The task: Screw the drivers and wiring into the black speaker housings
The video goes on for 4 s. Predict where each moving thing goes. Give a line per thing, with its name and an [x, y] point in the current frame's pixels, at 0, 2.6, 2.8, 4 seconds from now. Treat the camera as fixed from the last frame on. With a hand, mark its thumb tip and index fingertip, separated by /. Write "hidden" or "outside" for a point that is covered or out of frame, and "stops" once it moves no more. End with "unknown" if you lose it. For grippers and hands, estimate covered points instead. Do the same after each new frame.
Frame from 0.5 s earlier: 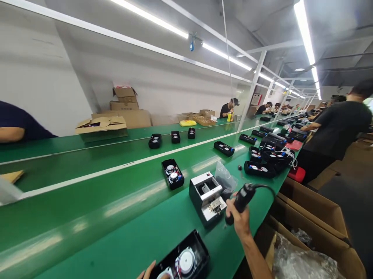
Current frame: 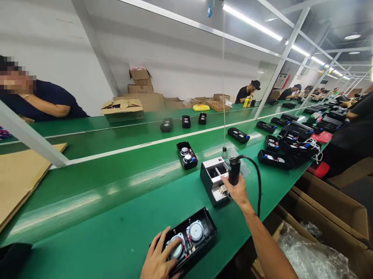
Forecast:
black electric screwdriver: [234, 171] hidden [220, 223] [250, 215]
black speaker housing: [186, 241] [194, 237] [191, 242] [185, 248]
left hand: [185, 272]/[174, 267] [190, 258]/[191, 253] [189, 270]/[184, 266] [196, 268]/[193, 256]

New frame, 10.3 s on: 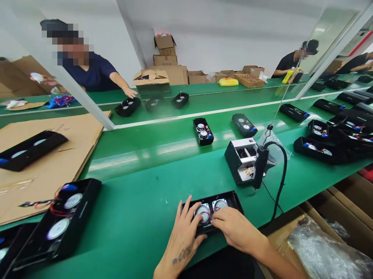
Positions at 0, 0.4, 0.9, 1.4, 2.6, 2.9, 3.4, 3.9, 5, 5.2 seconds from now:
black electric screwdriver: [260, 167] [260, 167] [260, 167] [260, 167] [260, 167] [260, 167] [276, 173] hidden [271, 208] [273, 206]
black speaker housing: [212, 213] [213, 213] [212, 213] [212, 212] [211, 201] [213, 211] [212, 212] [213, 205] stops
left hand: [197, 232]/[202, 220] [201, 235]/[203, 228] [201, 233]/[205, 224] [203, 232]/[208, 223] [205, 220]/[199, 214] [206, 234]/[204, 229] [206, 236]/[202, 228] [210, 226]/[205, 222] stops
right hand: [220, 225]/[212, 229] [221, 224]/[211, 232] [215, 236]/[211, 233] [216, 233]/[207, 228] [208, 214]/[201, 203] [256, 171]/[266, 161] [262, 171]/[268, 170] unknown

